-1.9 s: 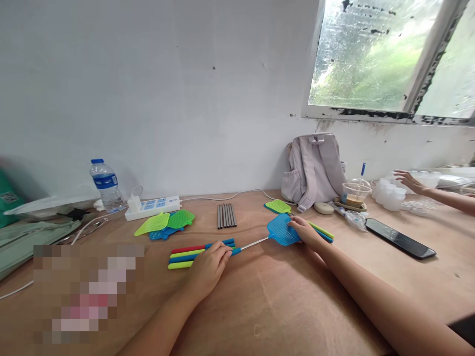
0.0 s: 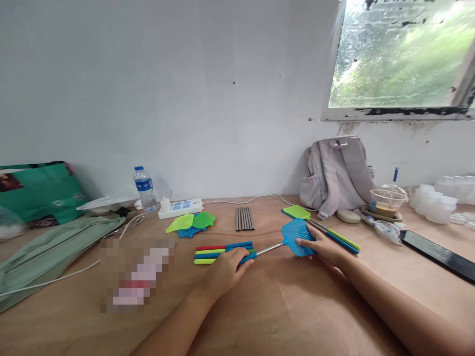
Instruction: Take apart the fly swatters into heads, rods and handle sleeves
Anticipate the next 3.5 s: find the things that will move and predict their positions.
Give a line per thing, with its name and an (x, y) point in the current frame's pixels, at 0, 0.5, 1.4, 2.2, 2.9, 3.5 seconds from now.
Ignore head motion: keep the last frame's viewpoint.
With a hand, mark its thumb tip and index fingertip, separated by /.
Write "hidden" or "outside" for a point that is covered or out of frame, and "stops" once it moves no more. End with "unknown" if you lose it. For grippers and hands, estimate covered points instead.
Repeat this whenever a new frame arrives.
blue fly swatter: (275, 246) (278, 241) (298, 242) (294, 240) (296, 246) (298, 233)
left hand: (251, 260)/(251, 262) (253, 257)/(253, 254) (256, 260)/(260, 257) (258, 268)/(261, 263) (261, 270)/(261, 277) (271, 268)/(275, 272)
right hand: (296, 239)/(295, 229) (302, 225)/(293, 225) (305, 221)/(299, 229) (296, 220)/(295, 232) (294, 232)/(298, 245) (274, 242)/(277, 254)

